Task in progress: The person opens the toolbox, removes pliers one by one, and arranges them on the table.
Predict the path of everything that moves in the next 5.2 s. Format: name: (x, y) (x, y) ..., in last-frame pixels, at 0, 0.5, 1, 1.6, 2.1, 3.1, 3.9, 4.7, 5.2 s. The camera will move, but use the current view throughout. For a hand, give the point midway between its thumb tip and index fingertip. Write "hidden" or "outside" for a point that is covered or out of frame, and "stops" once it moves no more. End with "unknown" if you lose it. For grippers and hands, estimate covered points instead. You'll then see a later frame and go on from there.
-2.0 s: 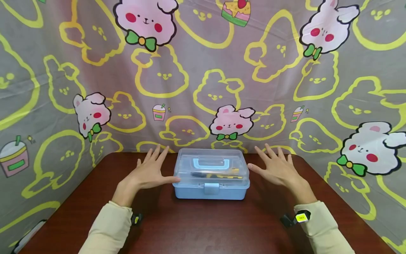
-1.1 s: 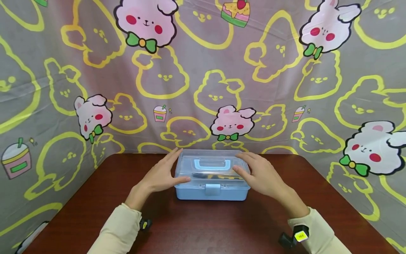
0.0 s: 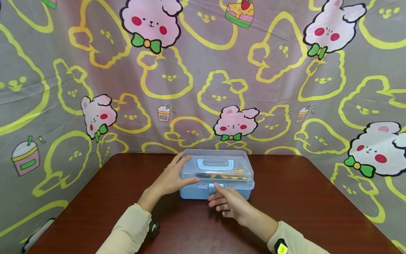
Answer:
left hand: (195, 168) (195, 168) (195, 168) (195, 168) (185, 167) (185, 179) (184, 173) (179, 171) (180, 162)
right hand: (211, 192) (214, 191) (216, 191) (215, 195) (219, 202) (245, 183) (247, 177) (250, 168) (250, 162)

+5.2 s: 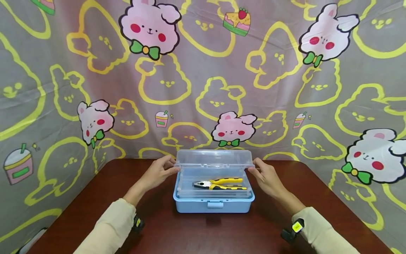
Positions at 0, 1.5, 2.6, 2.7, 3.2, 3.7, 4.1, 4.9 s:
yellow and black pliers: (217, 183) (217, 183) (217, 183) (217, 183) (217, 183) (217, 183) (214, 153) (214, 151)
left hand: (178, 168) (181, 153) (183, 163) (182, 163) (177, 171) (187, 190) stops
right hand: (248, 168) (241, 152) (239, 164) (240, 163) (244, 149) (224, 153) (220, 159) (220, 155)

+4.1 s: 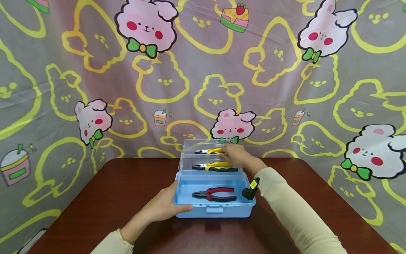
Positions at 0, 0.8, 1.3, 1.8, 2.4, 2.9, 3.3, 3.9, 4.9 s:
yellow and black pliers: (213, 151) (213, 149) (228, 147) (248, 149) (267, 158) (276, 166) (277, 169) (279, 173) (283, 179)
right hand: (219, 157) (220, 154) (235, 151) (256, 154) (274, 164) (283, 172) (284, 176) (285, 178) (266, 161)

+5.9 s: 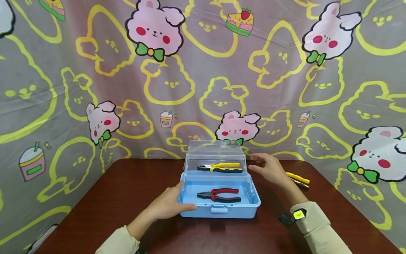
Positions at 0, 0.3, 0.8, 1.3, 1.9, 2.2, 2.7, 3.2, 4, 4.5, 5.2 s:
yellow and black pliers: (219, 168) (219, 168) (218, 167) (217, 168) (220, 169) (220, 168) (222, 166) (231, 163) (254, 164) (268, 167) (280, 174)
right hand: (250, 162) (237, 161) (224, 165) (221, 169) (224, 169) (224, 168) (227, 166) (237, 163) (259, 165) (272, 169) (283, 177)

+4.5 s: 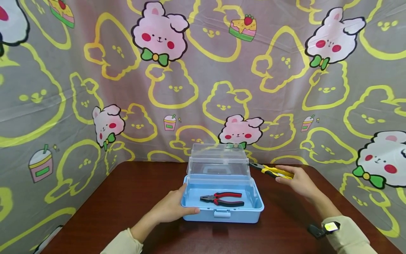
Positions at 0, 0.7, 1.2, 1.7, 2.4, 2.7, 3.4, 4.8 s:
yellow and black pliers: (271, 171) (284, 178) (287, 184) (288, 187) stops
right hand: (275, 173) (287, 181) (292, 187) (293, 190) (284, 179) (275, 175) (253, 178) (222, 196)

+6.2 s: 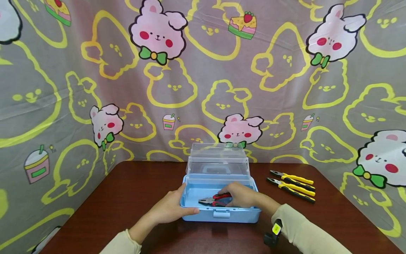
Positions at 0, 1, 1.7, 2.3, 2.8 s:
red and black pliers: (218, 200) (221, 195) (238, 189) (265, 186) (280, 186)
right hand: (220, 203) (225, 198) (241, 192) (269, 189) (283, 190)

